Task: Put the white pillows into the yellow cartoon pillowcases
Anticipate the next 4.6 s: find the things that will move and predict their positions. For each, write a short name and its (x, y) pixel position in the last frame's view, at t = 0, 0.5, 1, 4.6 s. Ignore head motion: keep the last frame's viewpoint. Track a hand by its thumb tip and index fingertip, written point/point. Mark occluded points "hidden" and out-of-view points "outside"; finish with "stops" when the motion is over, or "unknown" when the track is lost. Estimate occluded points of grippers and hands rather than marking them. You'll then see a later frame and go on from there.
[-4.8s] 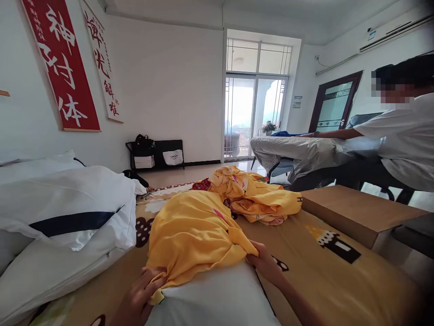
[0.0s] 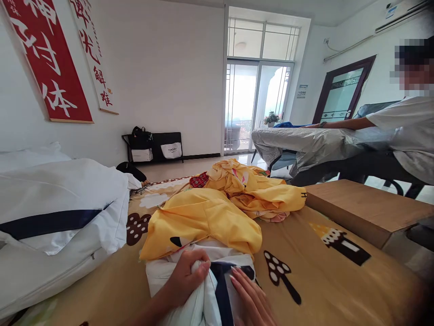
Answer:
white pillow with navy stripe: (203, 288) (223, 258) (223, 266) (232, 253)
left hand: (207, 262)/(205, 273) (223, 208)/(216, 220) (218, 225)/(219, 239) (221, 241)/(230, 238)
right hand: (235, 312)/(227, 282) (230, 274)/(252, 241) (229, 275)/(238, 241) (245, 243)/(236, 233)

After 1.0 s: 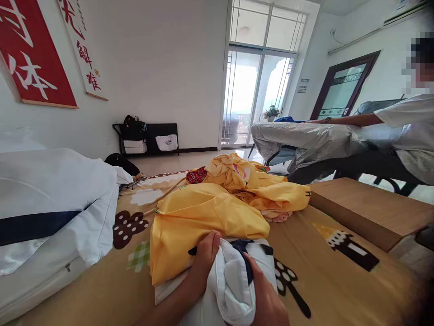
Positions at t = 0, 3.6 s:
white pillow with navy stripe: (227, 283) (237, 264)
left hand: (221, 232)/(221, 247) (225, 250)/(234, 245)
right hand: (235, 293)/(246, 252) (253, 254)/(241, 239)

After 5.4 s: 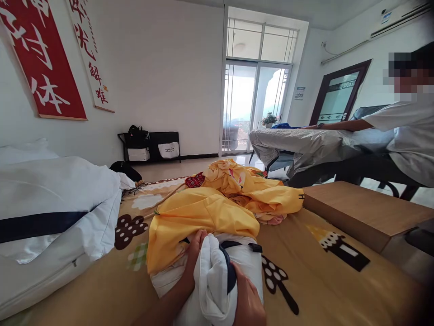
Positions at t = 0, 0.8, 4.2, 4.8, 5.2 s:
white pillow with navy stripe: (214, 281) (212, 284) (228, 279) (213, 263) (216, 274)
left hand: (207, 229)/(208, 240) (176, 254)/(182, 248) (188, 260)/(194, 258) unknown
right hand: (227, 285)/(229, 263) (237, 302)/(237, 269) unknown

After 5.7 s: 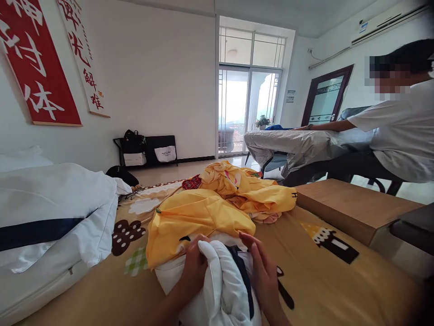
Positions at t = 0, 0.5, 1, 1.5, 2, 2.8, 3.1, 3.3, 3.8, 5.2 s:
white pillow with navy stripe: (218, 281) (200, 284) (199, 286) (197, 281) (210, 288) (201, 290) (204, 284) (201, 281) (198, 277) (201, 250)
yellow cartoon pillowcase: (195, 217) (195, 217) (193, 216) (189, 218) (190, 219) (190, 219) (192, 218) (194, 213) (196, 212) (193, 205)
right hand: (249, 252)/(240, 242) (207, 290)/(219, 250) (223, 289)/(220, 255) (232, 284)/(243, 254) (234, 298)/(240, 257) (209, 267)/(218, 237) (216, 259)/(209, 245) (212, 252)/(209, 247) (209, 253)/(205, 251) (209, 215)/(208, 214)

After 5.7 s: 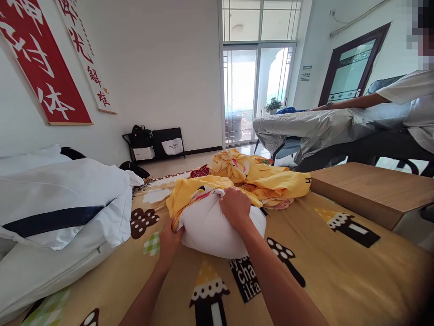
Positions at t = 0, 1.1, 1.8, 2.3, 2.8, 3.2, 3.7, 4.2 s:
white pillow with navy stripe: (217, 226) (214, 248) (207, 253) (210, 253) (214, 258) (212, 256) (214, 256) (162, 239)
yellow cartoon pillowcase: (202, 190) (206, 197) (201, 201) (201, 202) (202, 202) (201, 200) (200, 203) (160, 177)
left hand: (183, 226)/(177, 226) (191, 227)/(191, 214) (174, 224)/(175, 223) (197, 224)/(210, 214) (212, 225)/(211, 213) (207, 219)/(212, 211) (203, 223)/(211, 225) (117, 231)/(117, 232)
right hand: (227, 198)/(226, 197) (201, 236)/(199, 225) (230, 237)/(224, 227) (223, 236)/(219, 235) (233, 239)/(226, 240) (224, 231)/(220, 235) (233, 220)/(225, 222) (145, 209)/(149, 210)

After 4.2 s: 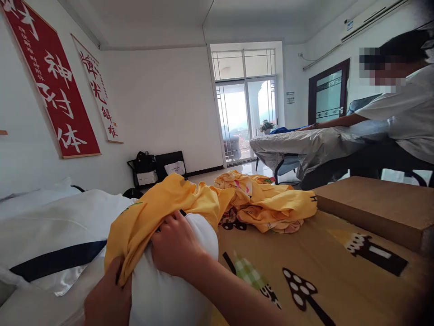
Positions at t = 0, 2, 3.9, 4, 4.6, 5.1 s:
white pillow with navy stripe: (171, 276) (185, 297) (168, 231) (165, 224) (155, 316) (159, 294)
yellow cartoon pillowcase: (166, 206) hidden (193, 306) (186, 303) outside outside
right hand: (154, 243)/(158, 243) (130, 325)/(125, 267) (202, 264)/(231, 280) (193, 272)/(219, 287) (207, 301)/(214, 309) (225, 255)/(243, 263)

